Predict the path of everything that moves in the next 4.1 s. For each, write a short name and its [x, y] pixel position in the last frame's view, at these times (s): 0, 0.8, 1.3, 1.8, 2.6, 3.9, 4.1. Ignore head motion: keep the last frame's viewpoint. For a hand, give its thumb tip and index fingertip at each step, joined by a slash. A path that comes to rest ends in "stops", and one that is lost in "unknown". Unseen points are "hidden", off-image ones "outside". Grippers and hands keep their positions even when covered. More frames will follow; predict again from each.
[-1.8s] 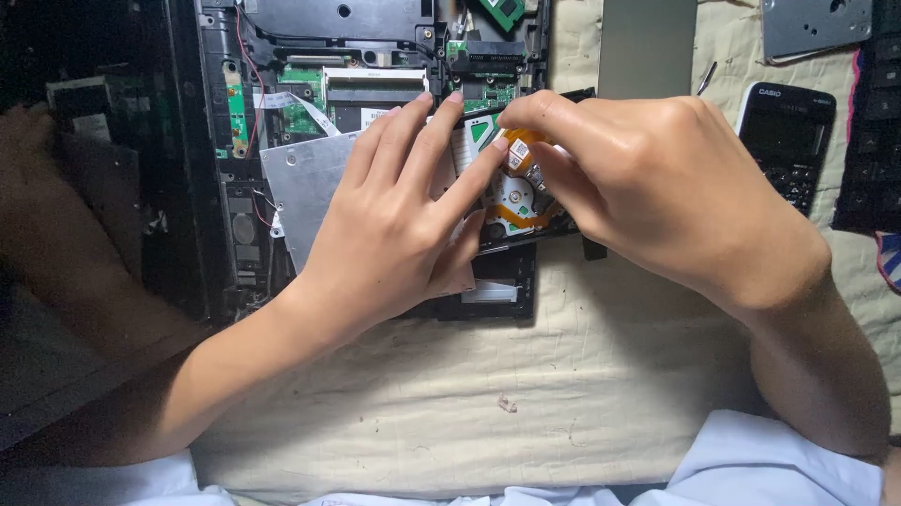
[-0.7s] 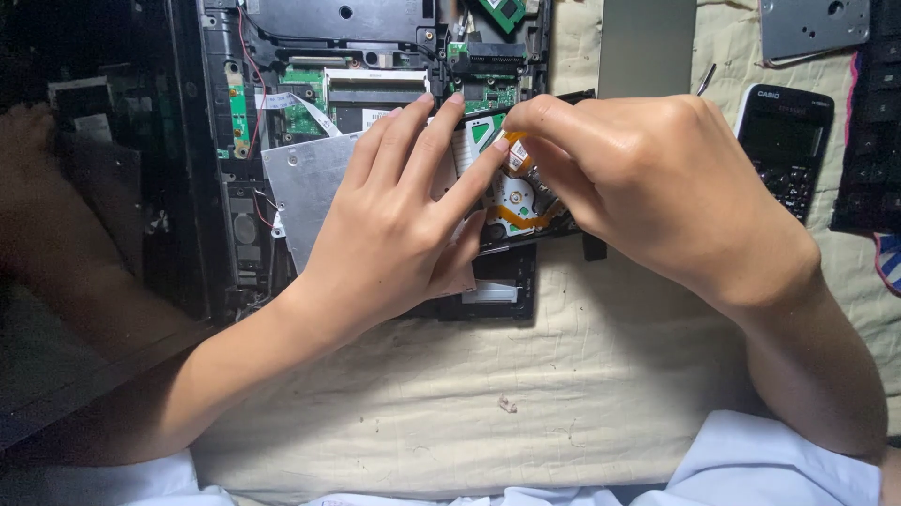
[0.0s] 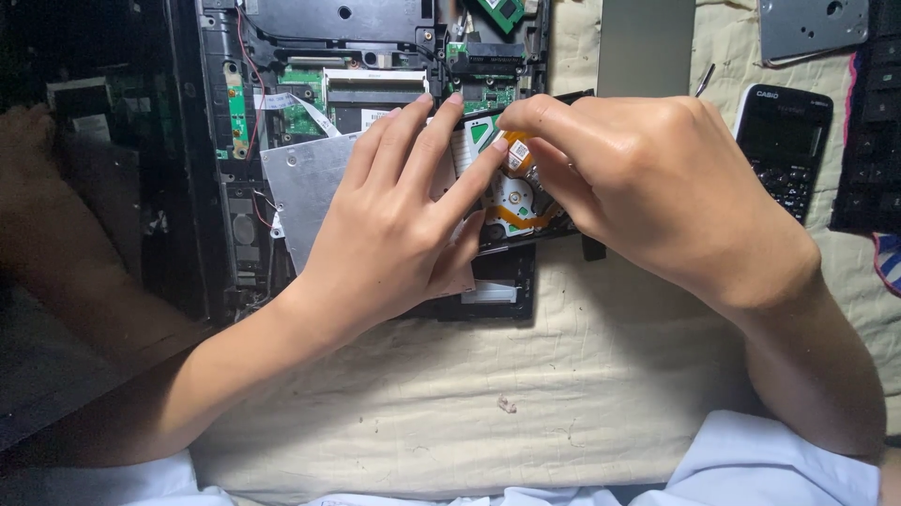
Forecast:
white-handled screwdriver: hidden [565, 153] [561, 152] [562, 156] [550, 163] [558, 162] [558, 165]
right hand: [538, 156]/[521, 121] [534, 152]/[491, 86] [531, 151]/[496, 84] [539, 158]/[495, 88] [561, 157]/[496, 111] [569, 169]/[510, 113] [566, 175]/[516, 128]

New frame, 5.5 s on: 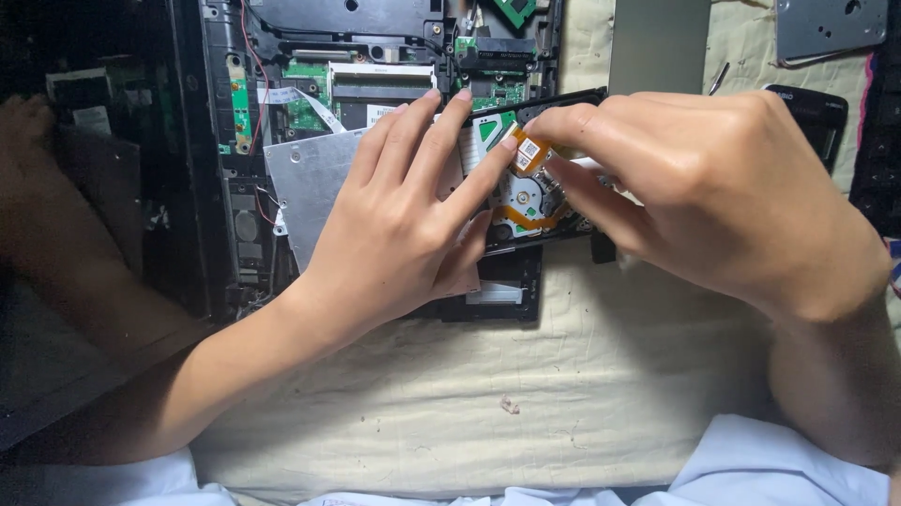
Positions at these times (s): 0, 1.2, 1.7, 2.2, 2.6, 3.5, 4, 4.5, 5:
perforated silver metal cover plate: [829, 22] [829, 22] [715, 56] [614, 86] [541, 108] [547, 87] [507, 104] [509, 85] [496, 90]
white-handled screwdriver: [587, 163] hidden hidden hidden [614, 128] [770, 58] [711, 111] [718, 91] [689, 108]
left hand: [479, 215]/[512, 130] [492, 208]/[529, 143] [538, 246]/[506, 246] [508, 218]/[481, 237] [515, 239]/[516, 131] [446, 157]/[445, 115] [451, 161]/[467, 129] [501, 227]/[495, 163] [502, 224]/[488, 162]

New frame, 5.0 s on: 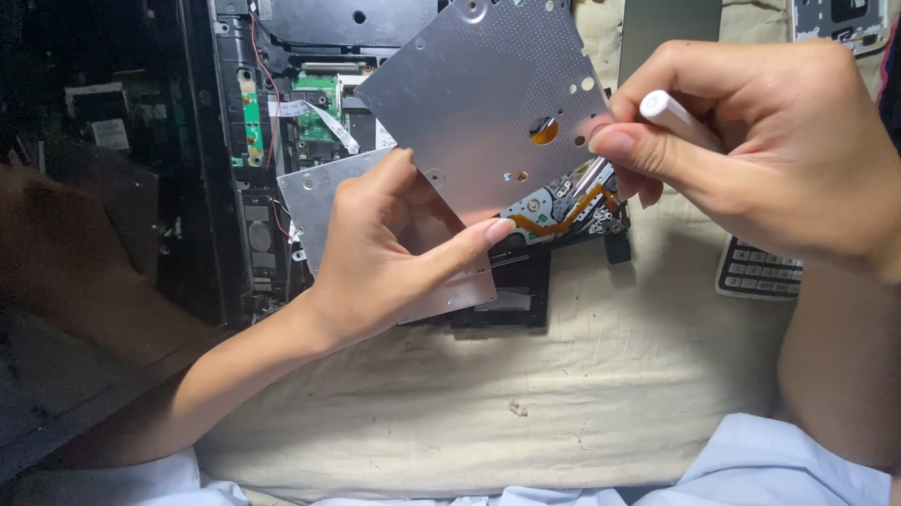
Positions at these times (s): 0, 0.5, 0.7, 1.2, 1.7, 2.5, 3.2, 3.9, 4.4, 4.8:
perforated silver metal cover plate: [490, 104] [487, 107] [486, 107] [497, 101] [510, 108] [503, 118] [497, 121] stops
white-handled screwdriver: [680, 121] [672, 132] [668, 135] [654, 154] [649, 158] [684, 85] stops
left hand: [497, 234]/[483, 174] [492, 226]/[476, 185] [490, 225]/[477, 181] [483, 210]/[485, 161] [468, 194]/[473, 164] [437, 175]/[466, 167] [486, 216]/[451, 120] stops
right hand: [601, 146]/[609, 148] [596, 153]/[607, 158] [595, 154]/[610, 159] [587, 179]/[600, 177] [584, 182]/[601, 178] [606, 91]/[609, 90] [604, 96]/[607, 106] stops

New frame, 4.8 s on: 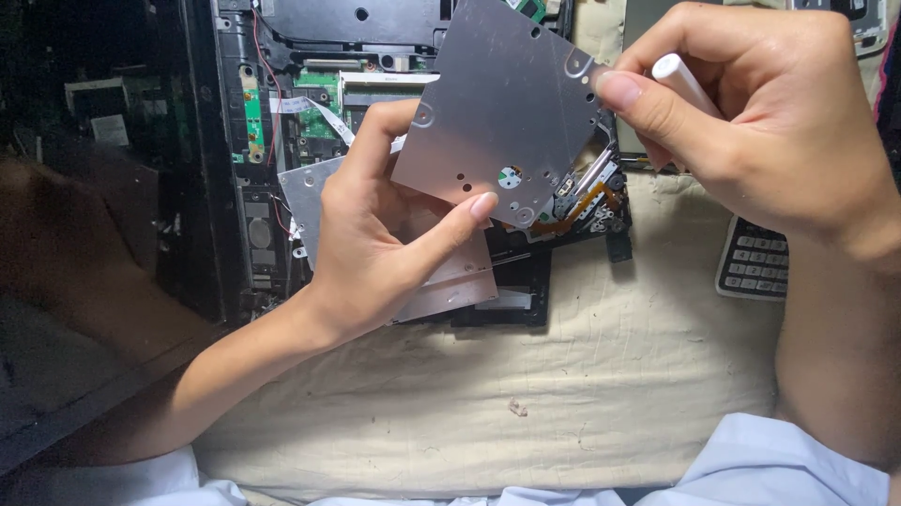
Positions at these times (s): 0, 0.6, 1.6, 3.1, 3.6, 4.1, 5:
white-handled screwdriver: [686, 86] [683, 88] [680, 91] [672, 96] [671, 97] [671, 98] [668, 109]
right hand: [609, 89]/[611, 95] [606, 92]/[612, 101] [605, 96]/[611, 104] [602, 107]/[600, 112] [601, 108]/[597, 110] [600, 105]/[595, 107] [598, 121]/[594, 125]

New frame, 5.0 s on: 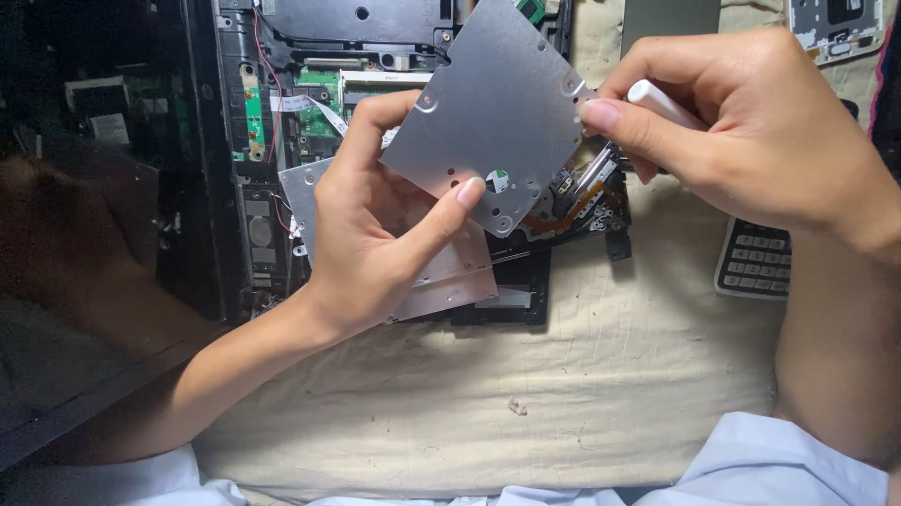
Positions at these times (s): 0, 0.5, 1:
perforated silver metal cover plate: [490, 117] [521, 93] [539, 124]
white-handled screwdriver: [666, 108] [715, 62] [727, 95]
left hand: [476, 195]/[448, 108] [464, 182]/[450, 128] [443, 167]/[445, 154]
right hand: [596, 121]/[592, 124] [642, 71]/[644, 75] [655, 126]/[660, 133]

